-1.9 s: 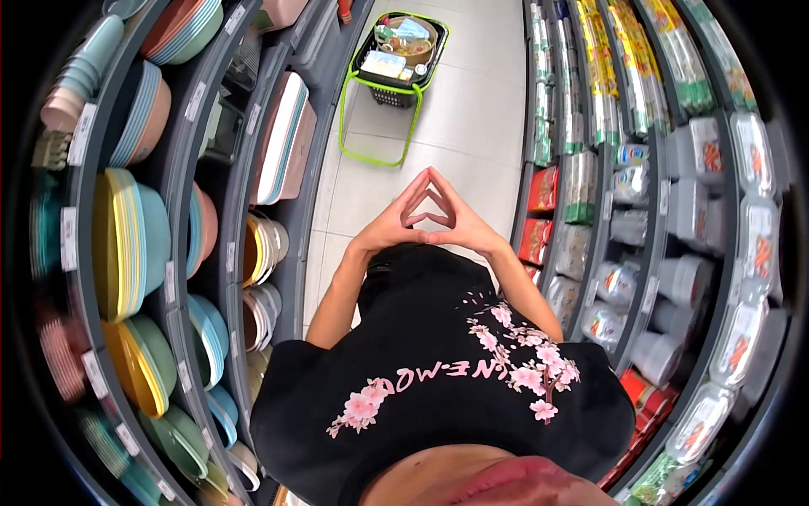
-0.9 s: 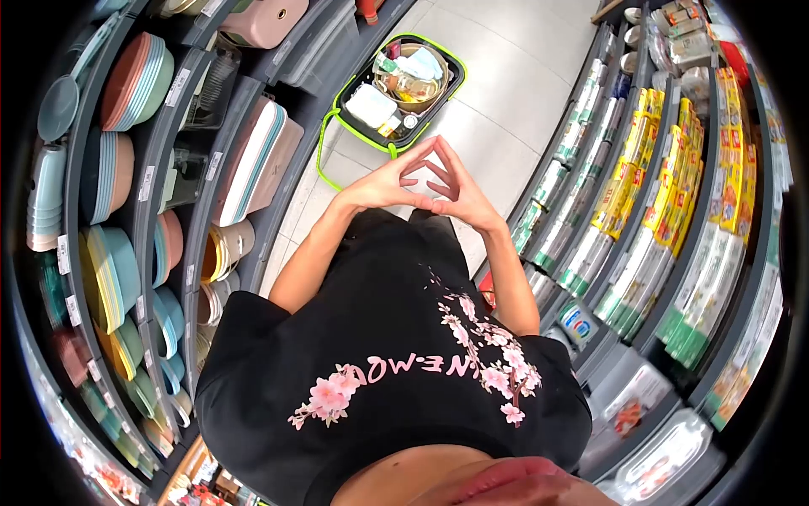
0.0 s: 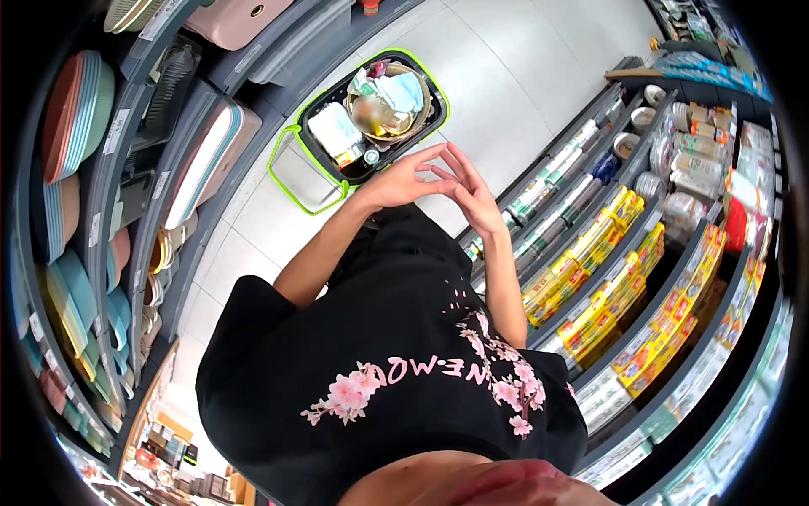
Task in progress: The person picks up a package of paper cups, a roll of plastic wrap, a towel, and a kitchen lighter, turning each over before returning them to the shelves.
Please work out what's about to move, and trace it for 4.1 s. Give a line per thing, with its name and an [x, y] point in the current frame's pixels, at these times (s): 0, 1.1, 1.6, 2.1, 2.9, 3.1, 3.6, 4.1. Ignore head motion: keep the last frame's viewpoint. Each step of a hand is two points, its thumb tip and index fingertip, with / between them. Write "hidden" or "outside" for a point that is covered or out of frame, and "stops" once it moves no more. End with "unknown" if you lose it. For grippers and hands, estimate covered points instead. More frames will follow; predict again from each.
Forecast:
light blue folded towel: [401, 91] [400, 85] [431, 73] [523, 56] [507, 115] [459, 232] [383, 414] [308, 427]
left hand: [448, 188]/[444, 147] [401, 94]/[380, 89] [455, 81]/[444, 57] [541, 74]/[533, 55] [586, 211]/[598, 196] [551, 319]/[526, 322] [462, 443]/[416, 457] [345, 469]/[342, 478]
right hand: [451, 186]/[450, 147] [411, 98]/[407, 98] [437, 72]/[425, 77] [520, 71]/[498, 69] [513, 112]/[480, 111] [471, 196]/[434, 202] [389, 378]/[372, 381] [301, 395]/[299, 397]

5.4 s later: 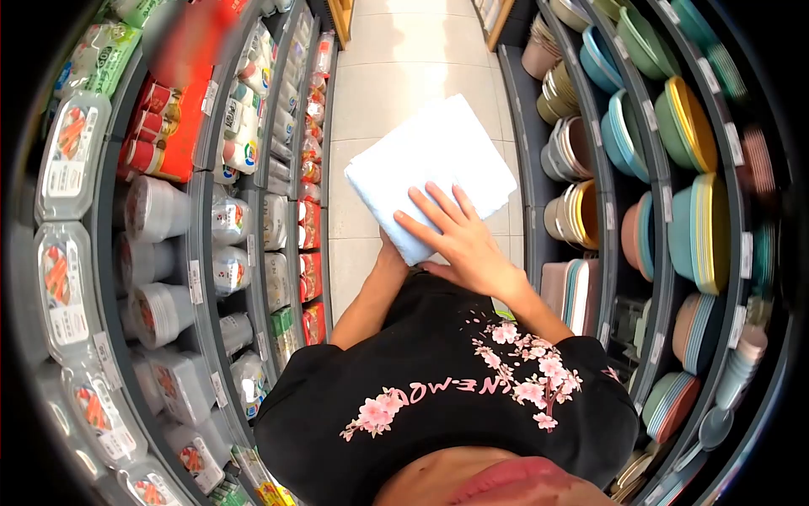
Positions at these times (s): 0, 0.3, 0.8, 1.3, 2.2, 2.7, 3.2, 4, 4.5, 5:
light blue folded towel: [430, 175] [426, 96] [507, 3] outside outside outside outside outside outside outside
left hand: [379, 194]/[415, 173] [381, 102]/[417, 88] outside outside outside outside outside outside outside outside
right hand: [433, 265]/[401, 216] [438, 150]/[408, 98] outside outside outside outside outside outside outside outside

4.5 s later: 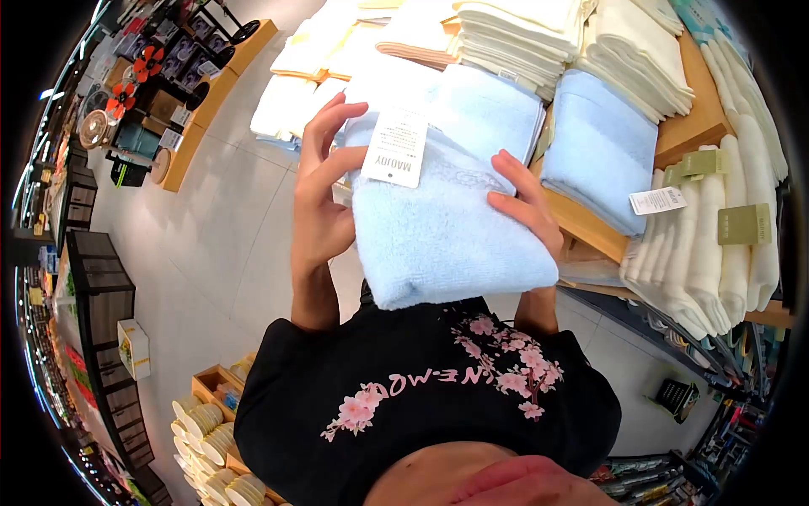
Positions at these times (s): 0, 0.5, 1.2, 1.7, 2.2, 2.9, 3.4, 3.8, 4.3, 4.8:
light blue folded towel: [449, 213] [467, 115] [479, 119] [484, 112] [479, 121] [479, 121] hidden hidden hidden hidden
left hand: [405, 193]/[390, 158] [429, 81]/[436, 52] [421, 109]/[434, 92] [443, 114]/[442, 103] [432, 119]/[435, 100] [568, 402]/[565, 399] [590, 468]/[573, 457] [622, 474]/[629, 469] [648, 475]/[657, 469] [660, 493]/[668, 487]
right hand: [481, 241]/[478, 203] [491, 163]/[498, 107] [505, 190]/[511, 124] [500, 178]/[514, 127] [492, 194]/[509, 163] [565, 416]/[576, 402] [575, 473]/[582, 467] [620, 472]/[628, 472] [648, 474]/[653, 471] [659, 493]/[665, 488]

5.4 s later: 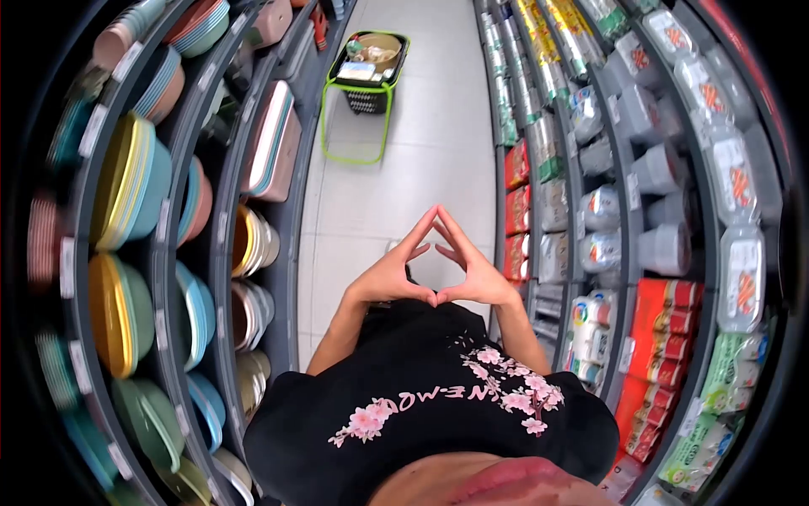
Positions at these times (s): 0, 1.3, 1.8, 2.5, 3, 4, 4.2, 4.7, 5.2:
red kitchen lighter in card packaging: hidden [355, 41] [355, 41] [355, 41] [356, 40] outside outside outside outside
left hand: [437, 304]/[432, 204] outside outside outside [357, 34]/[346, 37] outside outside outside outside
right hand: [436, 307]/[444, 208] outside outside outside [360, 30]/[357, 31] outside outside outside outside

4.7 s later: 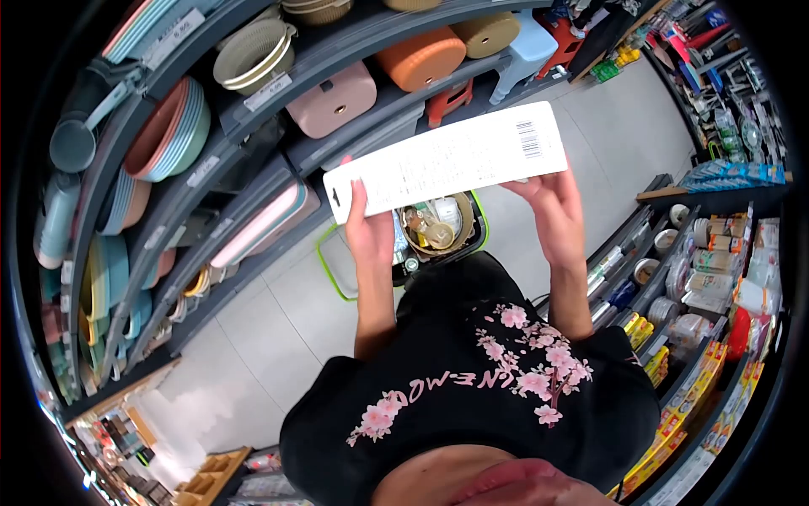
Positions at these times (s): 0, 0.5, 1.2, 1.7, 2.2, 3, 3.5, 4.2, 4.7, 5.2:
red kitchen lighter in card packaging: [445, 159] [511, 174] [695, 222] [713, 254] [718, 250] [707, 138] [695, 111] [688, 99] [688, 103] [695, 120]
left hand: [354, 182]/[349, 157] [459, 204]/[455, 161] [699, 246]/[697, 240] [713, 280]/[718, 265] [718, 270]/[723, 256] [702, 128]/[706, 123] [685, 96]/[689, 94] [679, 85]/[682, 82] [682, 90]/[685, 88] [691, 105]/[694, 103]
right hand: [536, 174]/[537, 134] [610, 195]/[616, 172] [691, 279]/[702, 250] [708, 297]/[716, 280] [720, 289]/[724, 274] [711, 150]/[715, 150] [693, 117]/[698, 119] [686, 105]/[690, 106] [689, 109]/[692, 111] [695, 125]/[698, 127]

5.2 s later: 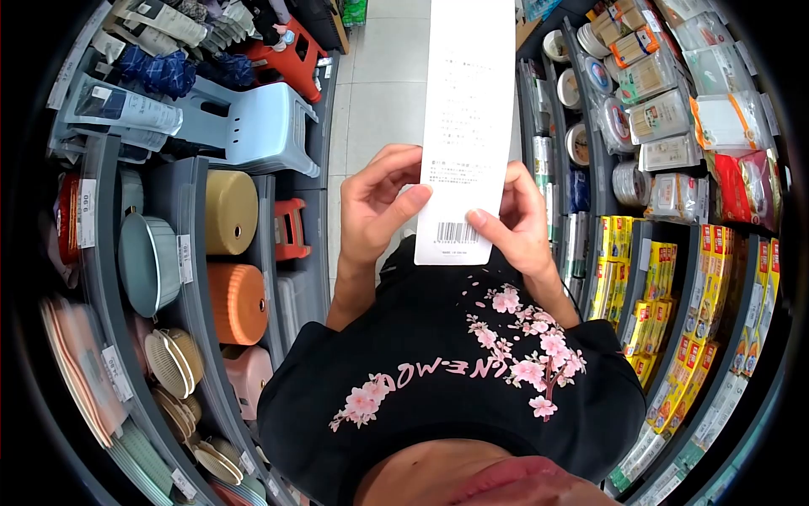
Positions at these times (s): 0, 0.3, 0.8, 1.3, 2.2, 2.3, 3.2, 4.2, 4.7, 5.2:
red kitchen lighter in card packaging: [469, 124] [498, 133] [591, 126] [655, 142] [660, 135] [653, 126] outside outside outside outside
left hand: [425, 190]/[431, 150] [456, 194]/[461, 155] [561, 170]/[564, 142] [639, 172]/[638, 150] [645, 168]/[646, 148] [637, 159]/[637, 140] outside outside outside outside
right hand: [470, 214]/[482, 188] [497, 218]/[509, 195] [582, 200]/[588, 182] [650, 194]/[650, 183] [652, 189]/[652, 179] [649, 181]/[650, 171] outside outside outside outside

